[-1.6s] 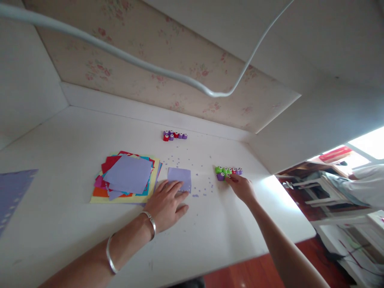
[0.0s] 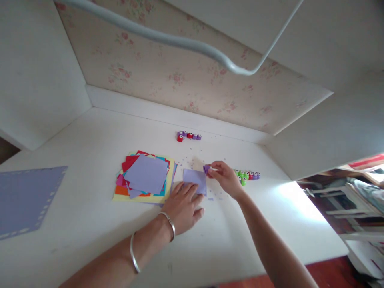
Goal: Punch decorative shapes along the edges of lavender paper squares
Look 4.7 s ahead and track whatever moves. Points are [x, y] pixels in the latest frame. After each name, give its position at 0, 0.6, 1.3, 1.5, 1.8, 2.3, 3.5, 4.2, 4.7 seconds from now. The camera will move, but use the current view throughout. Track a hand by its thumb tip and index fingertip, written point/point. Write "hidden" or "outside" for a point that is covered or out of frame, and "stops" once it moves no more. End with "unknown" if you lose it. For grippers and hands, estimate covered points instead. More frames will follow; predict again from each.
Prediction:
purple craft punch: [206, 169] [216, 184] [213, 186] [212, 186] [212, 186] [209, 185] [208, 188] stops
left hand: [205, 210]/[205, 196] [198, 192]/[196, 181] [198, 194]/[199, 190] stops
right hand: [209, 169]/[209, 165] [217, 188]/[213, 180] [216, 189]/[212, 181] [216, 189]/[211, 182] [216, 189]/[211, 181] [213, 189]/[208, 182] [213, 183]/[210, 182] [207, 185]/[203, 185] [208, 187]/[204, 186]

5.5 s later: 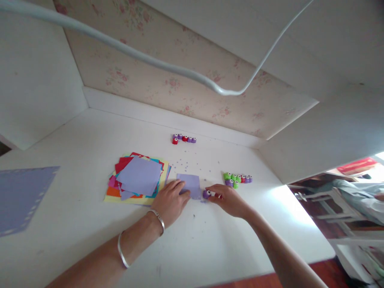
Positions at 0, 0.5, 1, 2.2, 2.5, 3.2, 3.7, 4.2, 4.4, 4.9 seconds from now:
purple craft punch: [206, 194] [251, 185] [242, 185] stops
red craft punch: [175, 141] [175, 141] [175, 141] [177, 144] [185, 165] [192, 180] [200, 176] [207, 180] [211, 186] [205, 188]
left hand: [188, 197]/[190, 194] [189, 197]/[191, 193] [189, 196]/[191, 193] [186, 198]/[188, 197] [187, 200]/[188, 199] [186, 200]/[188, 202] [186, 199]/[189, 201] [185, 197]/[188, 198] [184, 197]/[189, 198] [185, 197]/[194, 194]
right hand: [209, 197]/[203, 192] [249, 187]/[250, 183] [242, 186]/[242, 183] [180, 144]/[177, 144] [192, 161]/[190, 161] [199, 186]/[188, 181] [202, 177]/[197, 173] [208, 184]/[205, 177] [214, 189]/[213, 182] [208, 191]/[205, 185]

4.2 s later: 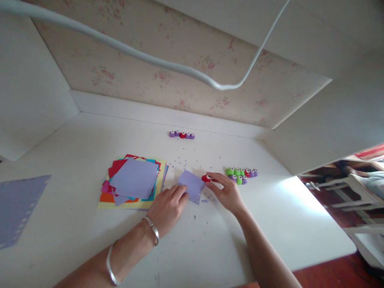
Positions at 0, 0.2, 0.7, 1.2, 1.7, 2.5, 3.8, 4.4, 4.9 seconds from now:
small lavender paper square: [191, 186] [194, 187] [183, 182] [189, 184] [190, 184] [190, 186] [190, 189] stops
red craft punch: [206, 178] [211, 184] [205, 186] [206, 186] [206, 186] [203, 188] [200, 190] stops
left hand: [183, 198]/[187, 199] [182, 198]/[187, 199] [182, 198]/[192, 194] [188, 203]/[194, 199] [189, 205]/[195, 200] [190, 206]/[197, 204] [192, 212]/[197, 210] [190, 215]/[196, 211] [190, 215]/[195, 212]
right hand: [207, 182]/[204, 174] [215, 187]/[213, 180] [207, 190]/[204, 183] [208, 190]/[206, 182] [207, 191]/[205, 184] [210, 187]/[205, 184] [203, 187]/[202, 188] stops

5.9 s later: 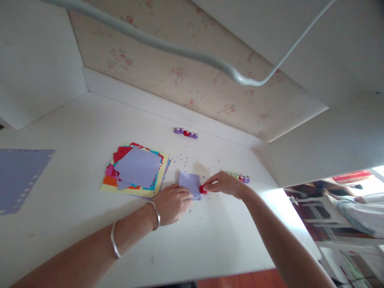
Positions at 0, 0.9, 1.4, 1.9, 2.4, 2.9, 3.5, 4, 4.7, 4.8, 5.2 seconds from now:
red craft punch: [203, 190] [223, 193] [244, 186] stops
purple craft punch: [196, 136] [196, 136] [196, 136] [196, 136] [196, 136] [196, 135] [205, 161] [204, 181] stops
left hand: [188, 208]/[192, 206] [190, 205]/[194, 206] [190, 204]/[195, 206] [190, 204]/[194, 206] [188, 205]/[193, 206] [182, 201]/[189, 201] [179, 198]/[191, 197] [179, 199]/[189, 199] [182, 199]/[190, 199] [183, 199]/[190, 199] [188, 196]/[191, 193]
right hand: [205, 189]/[204, 189] [226, 193]/[223, 192] [247, 184]/[244, 189] [244, 185]/[241, 186] [236, 172]/[232, 170] [199, 144]/[194, 131] [205, 160]/[204, 158] [203, 182]/[204, 175] [208, 182]/[205, 175] [208, 182]/[204, 176] [209, 181]/[203, 178]

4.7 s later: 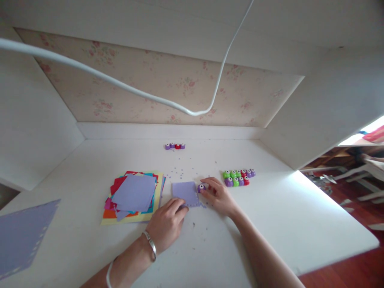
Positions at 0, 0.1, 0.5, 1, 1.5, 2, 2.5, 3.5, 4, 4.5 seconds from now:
purple craft punch: [201, 188] [201, 188] [200, 188] [197, 189] [196, 188] [193, 190] [192, 190] [193, 190] [193, 191] [196, 192]
left hand: [181, 213]/[189, 211] [182, 213]/[189, 212] [185, 209]/[189, 205] [181, 209]/[186, 210] [180, 209]/[185, 211] [189, 213]/[192, 203] [192, 218]/[195, 206] stops
right hand: [203, 189]/[200, 182] [203, 189]/[199, 184] [203, 187]/[198, 186] [203, 188]/[198, 186] [202, 188]/[197, 187] [200, 189]/[195, 188] [198, 188]/[195, 188] [197, 190]/[198, 190] [196, 190]/[196, 191] [200, 197]/[197, 190]

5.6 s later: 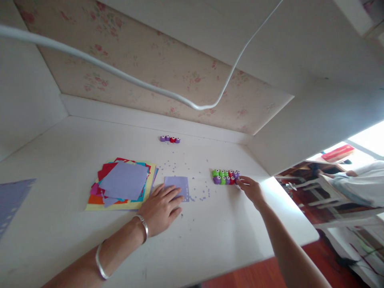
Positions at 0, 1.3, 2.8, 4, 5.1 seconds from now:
purple craft punch: [178, 140] [178, 142] [191, 188] stops
left hand: [182, 209]/[186, 199] [181, 208]/[186, 196] [174, 205]/[180, 204] [179, 214]/[183, 207] [180, 214]/[184, 203]
right hand: [237, 180]/[238, 179] [184, 146]/[177, 141] [194, 189]/[192, 184] stops

